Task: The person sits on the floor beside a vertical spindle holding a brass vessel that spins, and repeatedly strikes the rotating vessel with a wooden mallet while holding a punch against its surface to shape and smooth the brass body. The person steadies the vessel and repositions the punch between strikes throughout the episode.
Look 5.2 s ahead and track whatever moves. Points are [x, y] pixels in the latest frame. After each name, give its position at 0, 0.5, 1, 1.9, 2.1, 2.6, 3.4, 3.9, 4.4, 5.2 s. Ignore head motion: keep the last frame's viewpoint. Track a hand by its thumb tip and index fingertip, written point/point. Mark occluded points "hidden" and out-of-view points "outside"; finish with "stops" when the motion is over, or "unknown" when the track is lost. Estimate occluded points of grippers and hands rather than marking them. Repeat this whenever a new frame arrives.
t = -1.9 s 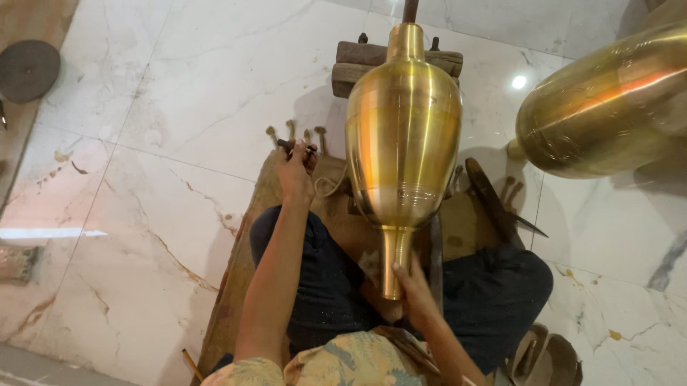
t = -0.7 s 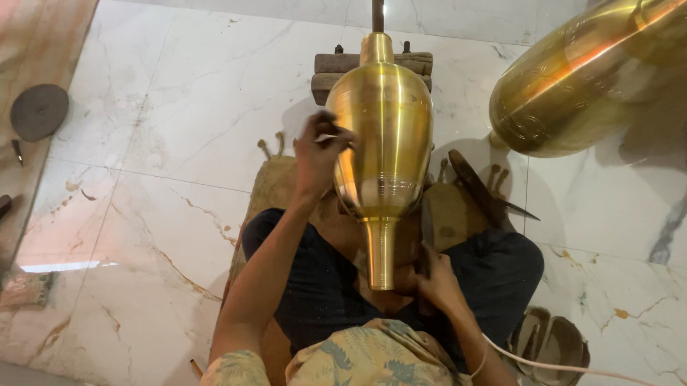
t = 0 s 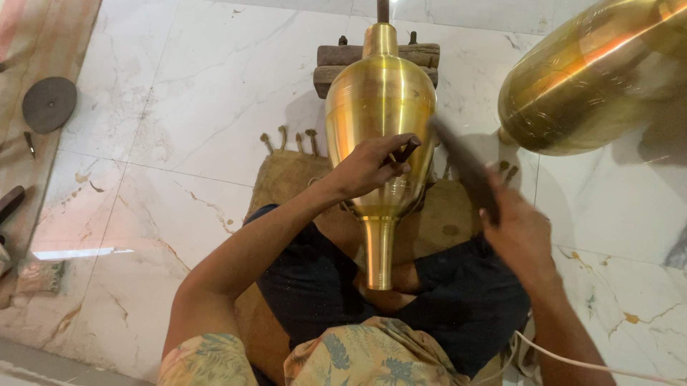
small dark metal punch: [406, 151] [424, 175] [428, 191] [431, 173] [423, 166] [399, 155] [432, 171] [429, 170] [394, 154] [369, 166]
long flat wooden mallet: [480, 184] [525, 209] [521, 243] [518, 220] [508, 189] [510, 180] [498, 213] [552, 203] [509, 144] [475, 131]
left hand: [410, 169]/[418, 138] [413, 186]/[441, 171] [413, 201]/[438, 192] [421, 184]/[447, 171] [416, 178]/[434, 160] [405, 169]/[408, 147] [424, 182]/[444, 169] [420, 182]/[442, 167] [403, 167]/[400, 142] [384, 165]/[374, 151]
right hand: [480, 212]/[490, 165] [478, 229]/[506, 205] [467, 251]/[492, 240] [488, 232]/[518, 209] [494, 214]/[529, 166] [520, 206]/[494, 147] [495, 238]/[514, 198] [503, 218]/[554, 189] [511, 158]/[492, 114] [470, 139]/[412, 106]

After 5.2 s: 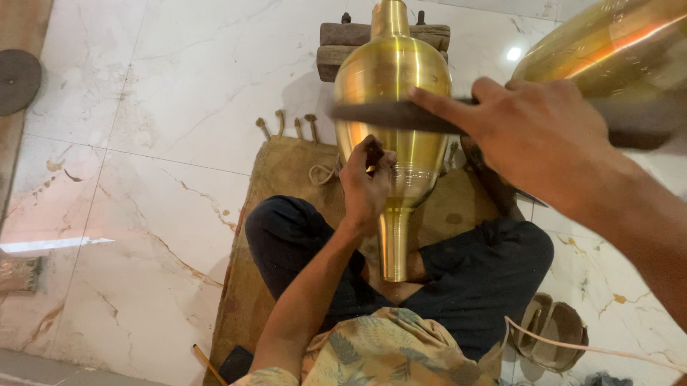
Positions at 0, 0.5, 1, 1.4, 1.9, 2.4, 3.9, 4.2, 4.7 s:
small dark metal punch: [372, 153] [425, 149] [402, 141] [413, 145] [437, 180] [436, 165] [283, 128] [285, 144] [279, 143]
long flat wooden mallet: [494, 120] [520, 188] [489, 209] [553, 173] [528, 236] [494, 213] [509, 178] [464, 240] [437, 249]
left hand: [388, 153]/[378, 138] [420, 163]/[440, 142] [410, 162]/[411, 129] [416, 162]/[421, 137] [424, 190]/[452, 180] [429, 175]/[449, 166] [296, 125]/[287, 117] [289, 138]/[284, 137] [285, 136]/[282, 137]
right hand: [486, 128]/[427, 92] [518, 214]/[519, 158] [472, 237]/[500, 189] [511, 188]/[536, 140] [482, 237]/[523, 224] [489, 235]/[523, 208] [513, 204]/[518, 149] [457, 259]/[459, 232] [372, 248]/[379, 223]

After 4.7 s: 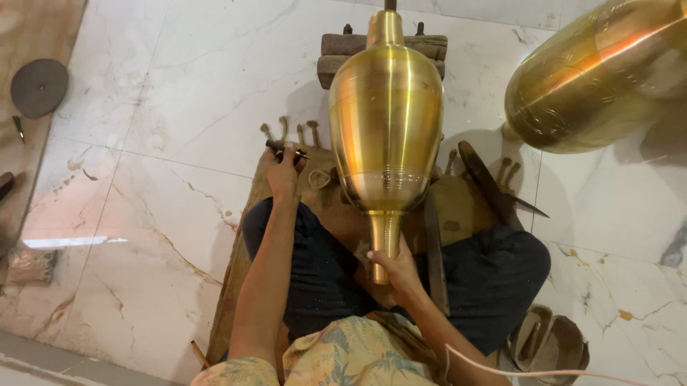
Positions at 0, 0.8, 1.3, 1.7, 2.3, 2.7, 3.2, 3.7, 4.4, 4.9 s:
small dark metal punch: [284, 149] [390, 134] [428, 168] [426, 173] [425, 170] [400, 152] [357, 159] [368, 153] [405, 138] [396, 148]
long flat wooden mallet: [436, 257] [435, 248] [458, 239] [523, 221] [501, 229] [501, 186] [478, 142] [480, 144] [486, 237] [523, 184]
left hand: [290, 142]/[288, 143] [400, 153]/[400, 127] [418, 179]/[444, 168] [412, 182]/[441, 171] [410, 181]/[438, 168] [404, 164]/[411, 142] [376, 159]/[365, 148] [383, 159]/[375, 141] [410, 156]/[425, 137] [401, 164]/[406, 139]
right hand: [371, 254]/[379, 229] [429, 264]/[444, 235] [445, 260]/[471, 217] [465, 244]/[501, 217] [462, 249]/[496, 214] [498, 205]/[505, 152] [488, 155]/[436, 109] [501, 168]/[457, 122] [449, 262]/[491, 229] [487, 200]/[521, 152]

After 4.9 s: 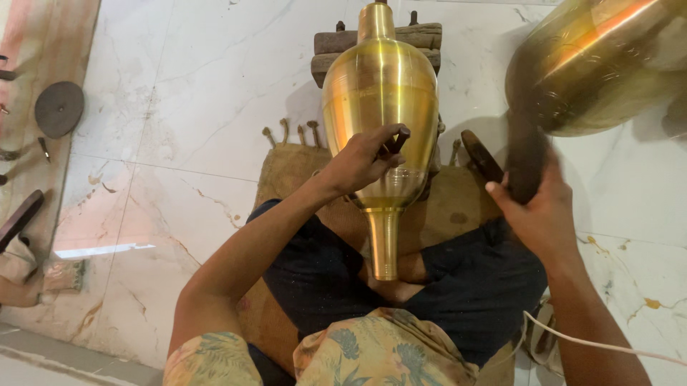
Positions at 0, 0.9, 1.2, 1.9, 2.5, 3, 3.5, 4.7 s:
small dark metal punch: [396, 143] [428, 175] [430, 159] [419, 144] [362, 130] hidden hidden [337, 158]
long flat wooden mallet: [526, 172] [496, 228] [464, 226] [509, 180] [489, 176] [468, 210] [460, 212] [472, 244]
left hand: [402, 158]/[406, 132] [411, 184]/[440, 174] [416, 172]/[445, 154] [417, 161]/[431, 136] [371, 129]/[369, 117] outside outside [336, 151]/[339, 147]
right hand: [493, 190]/[526, 137] [471, 243]/[510, 218] [465, 250]/[500, 209] [509, 199]/[523, 139] [504, 202]/[518, 151] [475, 230]/[475, 195] [451, 224]/[457, 195] [417, 237]/[421, 235]

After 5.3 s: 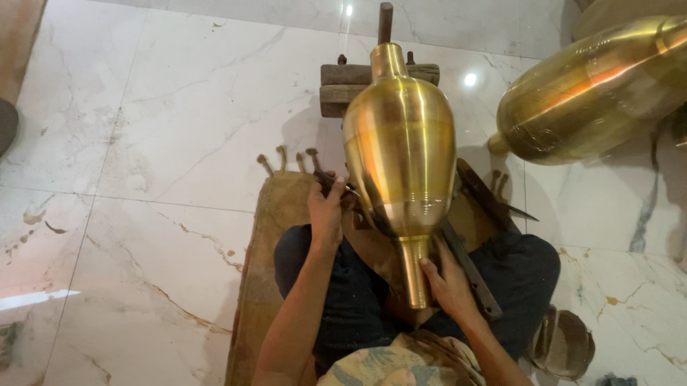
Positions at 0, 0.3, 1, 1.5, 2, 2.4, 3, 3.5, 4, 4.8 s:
small dark metal punch: [336, 183] [355, 162] [428, 185] [429, 188] [427, 183] [399, 170] [368, 186] [380, 176] [427, 197] [410, 172]
long flat wooden mallet: [468, 265] [453, 249] [497, 242] [507, 235] [511, 219] [527, 166] [524, 174] [532, 173] [489, 231] [485, 220]
left hand: [340, 179]/[337, 173] [373, 170]/[357, 151] [414, 197]/[440, 182] [417, 199]/[442, 187] [417, 194]/[441, 181] [407, 185]/[408, 160] [384, 184]/[374, 173] [393, 185]/[385, 169] [416, 204]/[441, 193] [413, 186]/[419, 162]
right hand: [422, 257]/[435, 233] [452, 266]/[441, 240] [453, 250]/[492, 219] [468, 246]/[502, 215] [474, 234]/[503, 203] [492, 181]/[502, 124] [478, 175]/[437, 139] [485, 173]/[447, 142] [465, 249]/[488, 216] [467, 236]/[473, 190]

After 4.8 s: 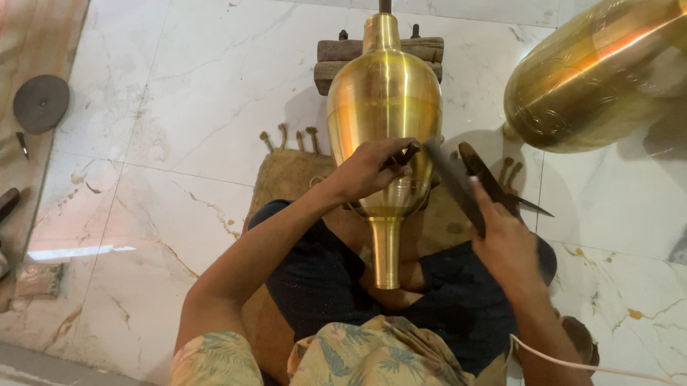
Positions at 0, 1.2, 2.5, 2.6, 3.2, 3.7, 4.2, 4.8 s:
small dark metal punch: [406, 154] [426, 184] [395, 156] [389, 153] [425, 172] [425, 170] [420, 166] [370, 169]
long flat wooden mallet: [474, 209] [478, 226] [526, 187] [506, 186] [528, 225] [541, 214] [506, 204] [488, 148]
left hand: [408, 170]/[416, 144] [415, 190]/[442, 180] [402, 169]/[401, 146] [401, 165]/[401, 142] [414, 184]/[443, 170] [415, 183]/[441, 167] [411, 177]/[435, 157] [390, 168]/[381, 158]
right hand: [469, 226]/[477, 178] [472, 245]/[493, 213] [499, 187]/[481, 139] [501, 201]/[484, 149] [494, 223]/[535, 202] [501, 223]/[546, 197] [499, 221]/[504, 173] [466, 154]/[409, 125]

